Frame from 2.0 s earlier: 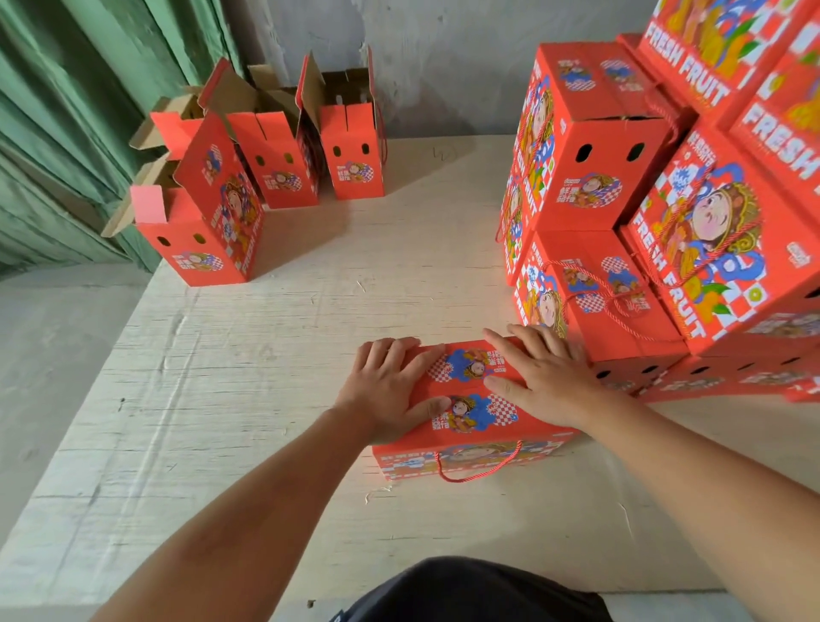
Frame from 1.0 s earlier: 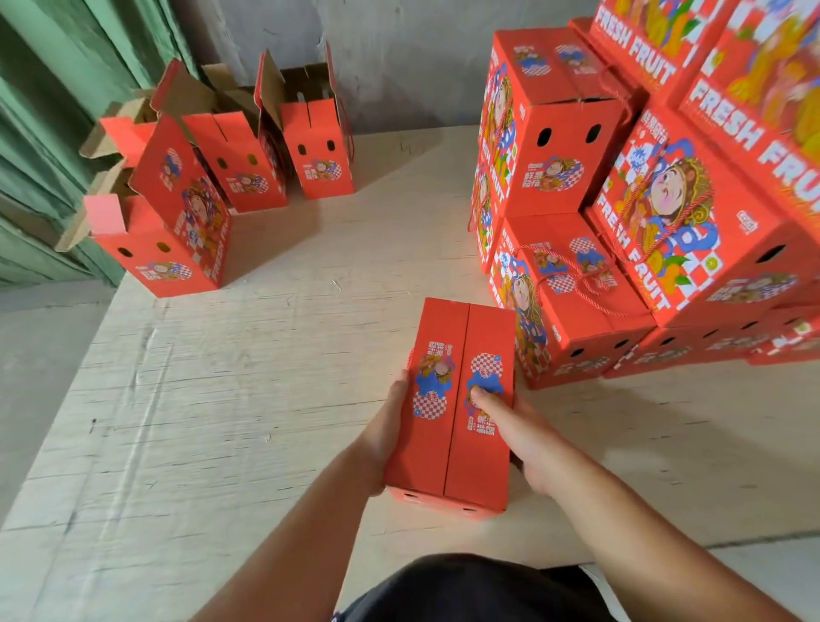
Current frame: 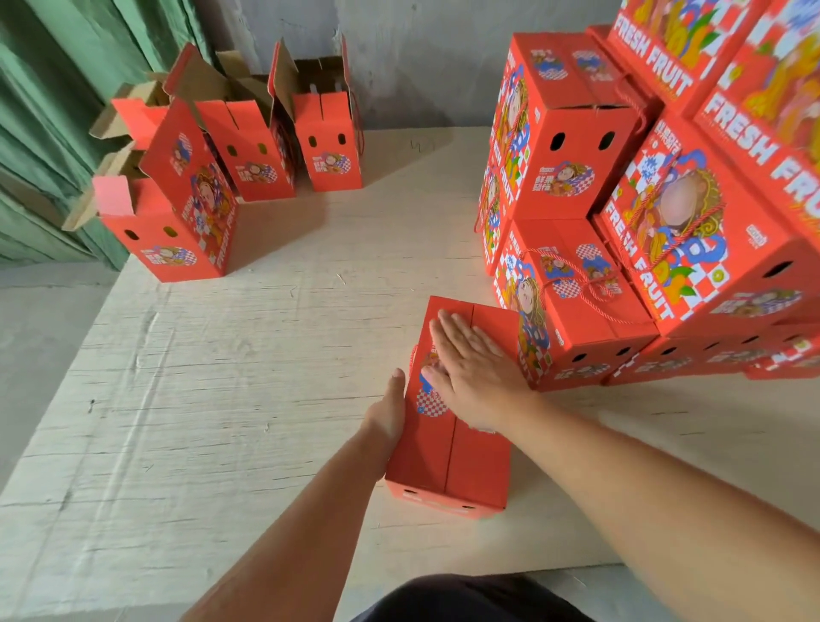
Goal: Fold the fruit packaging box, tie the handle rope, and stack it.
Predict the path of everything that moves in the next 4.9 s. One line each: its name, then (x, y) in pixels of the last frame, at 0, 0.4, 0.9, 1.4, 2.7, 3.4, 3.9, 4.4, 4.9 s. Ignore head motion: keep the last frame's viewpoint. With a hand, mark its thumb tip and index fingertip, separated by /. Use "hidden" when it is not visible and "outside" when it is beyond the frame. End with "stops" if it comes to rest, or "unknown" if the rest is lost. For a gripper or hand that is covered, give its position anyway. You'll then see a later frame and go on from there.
red fruit gift box with rope handles: (455, 408) (456, 403) (454, 404) (458, 407) (604, 247) (613, 244) (613, 228) stops
red fruit gift box with rope handles: (169, 209) (169, 209) (169, 209) (169, 209) (169, 209) (169, 209) (169, 209) (169, 210) (209, 208)
left hand: (402, 369)/(420, 402) (413, 377)/(392, 357) (417, 331)/(430, 319) (447, 207)/(464, 181) (644, 210)/(624, 195) (589, 258)/(596, 250) (255, 271)/(263, 252) (93, 289)/(87, 269) (151, 322)/(151, 304)
right hand: (427, 371)/(435, 323) (432, 466)/(431, 413) (497, 355)/(497, 353) (481, 268)/(490, 299) (668, 192)/(668, 183) (599, 294)/(688, 244) (255, 306)/(252, 248) (123, 249)/(136, 193) (226, 248)/(223, 254)

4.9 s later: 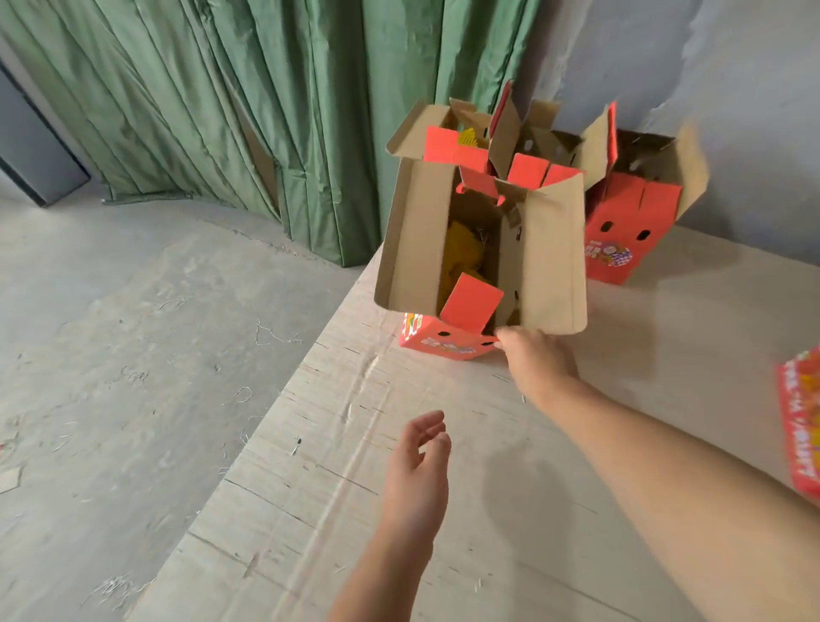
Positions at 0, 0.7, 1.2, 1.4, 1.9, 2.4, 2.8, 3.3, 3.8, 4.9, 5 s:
red fruit gift box with rope handles: (477, 269) outside outside outside outside outside outside outside outside outside outside
left hand: (441, 437)/(448, 412) outside outside outside outside outside outside outside outside outside outside
right hand: (508, 343)/(510, 353) outside outside outside outside outside outside outside outside outside outside

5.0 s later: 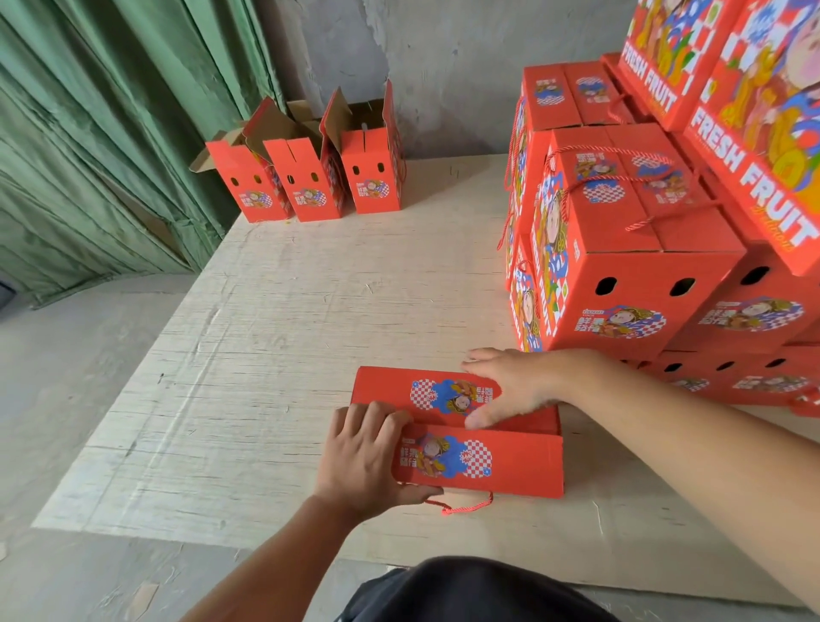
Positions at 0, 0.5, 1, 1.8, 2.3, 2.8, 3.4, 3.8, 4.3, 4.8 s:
left hand: (444, 483)/(403, 417) (444, 485)/(403, 421) (444, 484)/(402, 423) (445, 467)/(403, 407) (445, 458)/(412, 373) (407, 378)/(386, 340) (373, 393)/(340, 373) (411, 406)/(406, 418) (433, 362)/(448, 354) (357, 378)/(351, 358)
right hand: (472, 432)/(458, 355) (459, 422)/(428, 360) (439, 420)/(388, 388) (436, 398)/(419, 366) (445, 414)/(432, 365) (481, 395)/(497, 363) (477, 389)/(506, 384) (473, 413)/(471, 391) (402, 421)/(400, 432) (403, 293)/(397, 325)

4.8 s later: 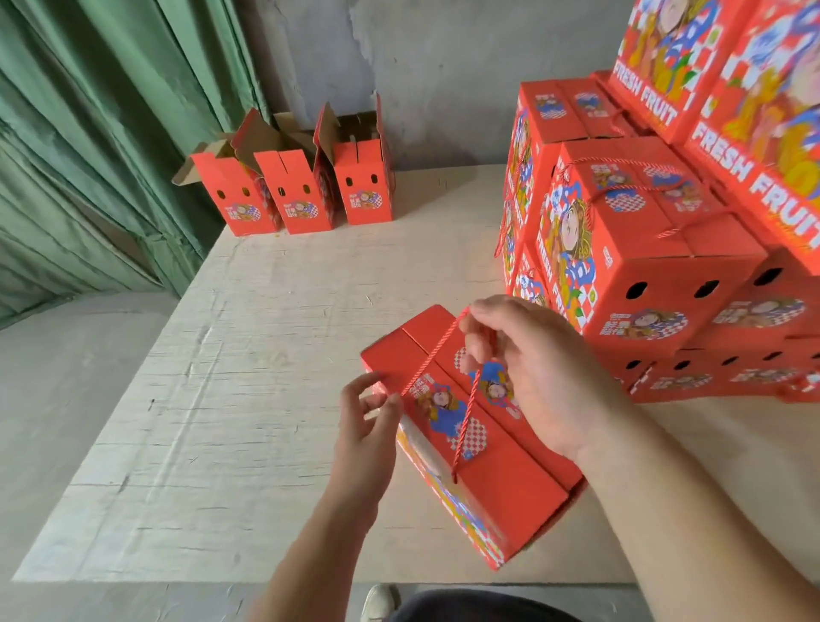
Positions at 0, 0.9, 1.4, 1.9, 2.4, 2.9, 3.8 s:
red fruit gift box with rope handles: (471, 430) (461, 420) (467, 401) (509, 346) (523, 331) stops
left hand: (395, 394)/(386, 374) (454, 446)/(420, 387) (442, 439)/(413, 378) (495, 356)/(474, 318) (417, 379)/(438, 356) (331, 288)/(330, 265) (363, 183)/(363, 169)
right hand: (472, 307)/(461, 339) (461, 422)/(493, 403) (471, 426)/(498, 416) (514, 405)/(547, 377) (428, 359)/(414, 339) (361, 281)/(369, 266) (362, 299)/(395, 262)

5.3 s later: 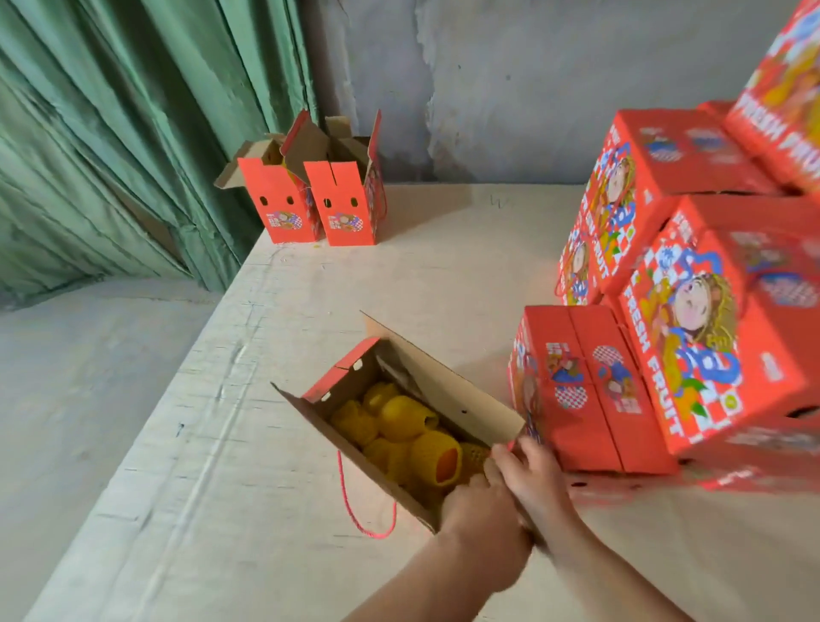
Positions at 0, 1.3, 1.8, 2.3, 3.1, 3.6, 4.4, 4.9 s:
red fruit gift box with rope handles: (410, 430) (425, 485) (428, 510) (423, 504) (413, 513) (418, 507) (418, 510) (425, 500)
left hand: (517, 526)/(498, 449) (355, 441)/(352, 393) (367, 499)/(368, 470) (370, 456)/(354, 416) (395, 525)/(362, 457) (380, 472)/(378, 441) (402, 472)/(390, 406) (412, 462)/(399, 411)
right hand: (493, 451)/(500, 462) (459, 599)/(487, 491) (532, 576)/(511, 496) (500, 495)/(529, 461) (437, 551)/(483, 437) (503, 452)/(553, 409) (450, 440)/(489, 423) (444, 478)/(478, 421)

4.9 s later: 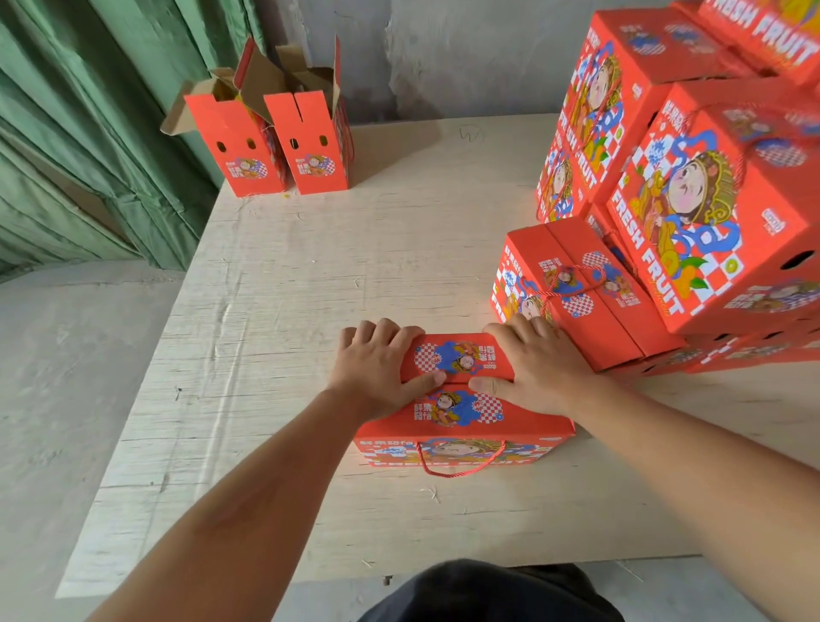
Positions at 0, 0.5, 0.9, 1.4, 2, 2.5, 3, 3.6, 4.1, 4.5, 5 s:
red fruit gift box with rope handles: (461, 400) (463, 401) (454, 413) (463, 443) (467, 446) (474, 484) (466, 463) (502, 462) (503, 446) (537, 387) (667, 227)
left hand: (442, 370)/(416, 332) (433, 356)/(394, 312) (418, 383)/(350, 346) (395, 402)/(352, 373) (395, 433)/(425, 469) (498, 395)/(496, 434) (425, 409)/(400, 382) (434, 420)/(425, 407) (466, 429)/(449, 399) (515, 386)/(508, 336) (630, 249)/(665, 254)
right hand: (472, 383)/(493, 332) (474, 359)/(485, 331) (497, 390)/(515, 339) (484, 423)/(531, 388) (494, 408)/(504, 390) (445, 474)/(436, 462) (413, 372)/(433, 314) (511, 359)/(488, 354) (514, 430)/(514, 400) (558, 413)/(579, 318) (631, 261)/(646, 193)

